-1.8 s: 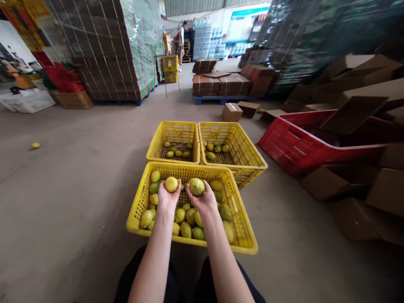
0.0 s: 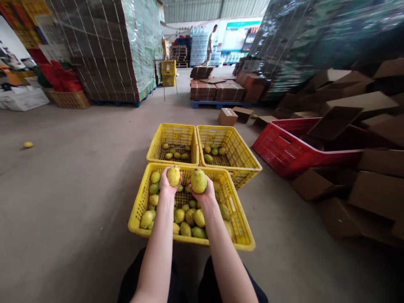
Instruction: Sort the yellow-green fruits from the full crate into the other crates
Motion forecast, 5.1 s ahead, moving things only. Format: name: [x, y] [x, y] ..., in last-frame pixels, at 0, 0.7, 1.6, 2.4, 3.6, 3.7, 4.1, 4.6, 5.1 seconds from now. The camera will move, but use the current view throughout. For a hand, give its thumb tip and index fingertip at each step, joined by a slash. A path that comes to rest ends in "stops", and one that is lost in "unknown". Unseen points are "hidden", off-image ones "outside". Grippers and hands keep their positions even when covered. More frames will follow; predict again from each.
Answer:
small yellow lemon: [174, 176] [177, 171] [174, 171] [173, 170] [187, 200] [188, 201] [186, 204] hidden hidden
large green lemon: [199, 181] [199, 176] [202, 174] [201, 174] [214, 174] [215, 175] [219, 175] [219, 174] [207, 178]
right hand: [199, 173]/[195, 172] [202, 169]/[199, 168] [203, 168]/[202, 167] [207, 167]/[204, 164] [222, 169]/[211, 167] [223, 170]/[211, 167] [227, 170]/[215, 167] [227, 170]/[216, 167] [211, 172]/[203, 172]

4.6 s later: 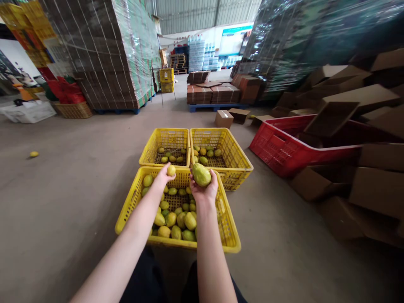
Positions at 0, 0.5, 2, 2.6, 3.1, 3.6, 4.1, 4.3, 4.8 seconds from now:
large green lemon: [201, 174] [191, 179] hidden hidden hidden hidden hidden hidden hidden
ridged yellow-green lemon: hidden hidden [190, 221] [213, 176] [208, 182] [199, 180] [195, 186] [189, 184] [192, 183]
large yellow lemon: hidden hidden hidden hidden hidden [166, 172] [166, 182] [166, 174] [167, 184]
right hand: [208, 170]/[198, 167] [194, 173]/[187, 173] [178, 221]/[181, 212] [221, 162]/[212, 159] [215, 171]/[208, 171] [205, 168]/[202, 170] [199, 174]/[193, 175] [194, 172]/[190, 176] [197, 175]/[189, 176]

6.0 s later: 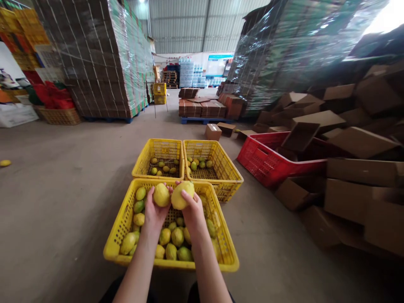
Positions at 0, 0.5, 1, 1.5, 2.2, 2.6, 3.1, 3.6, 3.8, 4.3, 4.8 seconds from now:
ridged yellow-green lemon: [162, 195] [166, 195] [164, 188] [166, 189] [165, 186] [165, 188] [163, 184] [169, 184] [167, 186] [164, 194] [166, 184]
large yellow lemon: [182, 195] [188, 194] [189, 190] [190, 190] [185, 187] [184, 186] [186, 189] [188, 191] [189, 190] [188, 196] [191, 189]
left hand: [155, 187]/[162, 182] [158, 189]/[164, 185] [160, 180]/[164, 181] [159, 183]/[167, 180] [159, 180]/[167, 179] stops
right hand: [181, 190]/[178, 186] [190, 184]/[187, 187] [196, 181]/[190, 185] [194, 181]/[190, 183] [189, 179]/[184, 182] [191, 180]/[188, 181] [192, 180]/[186, 182] [196, 184]/[186, 183] [198, 183]/[188, 183] [196, 185]/[186, 187] [196, 185]/[188, 182]

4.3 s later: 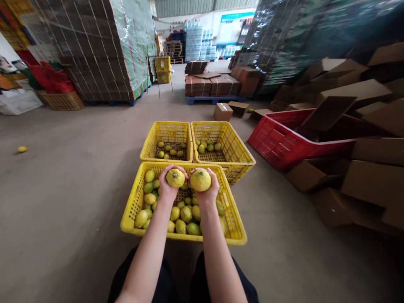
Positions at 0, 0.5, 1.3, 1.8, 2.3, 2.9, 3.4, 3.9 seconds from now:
ridged yellow-green lemon: [175, 178] [176, 168] [169, 167] [179, 181] hidden hidden hidden hidden
large yellow lemon: [200, 180] [202, 173] [202, 173] [202, 174] [206, 175] [186, 203] [218, 147] [212, 156]
left hand: [172, 163]/[177, 170] [170, 164]/[177, 161] [158, 160]/[171, 157] [174, 176]/[176, 173] unknown
right hand: [208, 169]/[197, 170] [208, 168]/[198, 165] [213, 163]/[198, 163] [211, 165]/[203, 164] [215, 168]/[211, 167] [186, 192]/[183, 196] [222, 149]/[220, 149] [218, 167]/[217, 161]

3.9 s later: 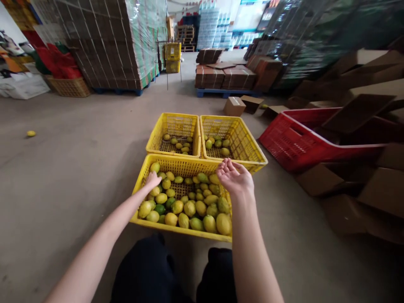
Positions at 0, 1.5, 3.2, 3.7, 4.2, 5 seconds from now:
smooth yellow-green lemon: [155, 168] [216, 172] [202, 169] [196, 168] [193, 171] [200, 177]
large bumpy yellow-green lemon: hidden [179, 205] [186, 170] [173, 171] [175, 172] [184, 180]
left hand: [161, 178]/[159, 175] [191, 198]/[187, 195] [181, 161]/[183, 162] [165, 160]/[171, 162] [167, 160]/[174, 163] [182, 167]/[185, 173]
right hand: [231, 164]/[231, 157] [219, 161]/[219, 162] [208, 159]/[205, 159] [199, 162]/[197, 162] [198, 160]/[190, 168] [203, 167]/[199, 168]

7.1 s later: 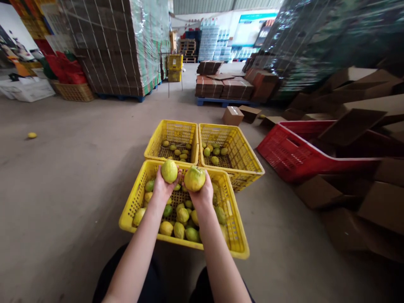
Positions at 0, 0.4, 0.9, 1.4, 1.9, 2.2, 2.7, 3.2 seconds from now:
smooth yellow-green lemon: [169, 171] [163, 172] [170, 176] [170, 176] [169, 183] [172, 187] [172, 173] [175, 174]
left hand: [161, 165]/[172, 162] [158, 163]/[168, 162] [165, 168]/[172, 164] [164, 165]/[173, 165] [167, 171]/[169, 171] [171, 172]/[171, 174] [165, 171]/[171, 164] [168, 169]/[175, 164]

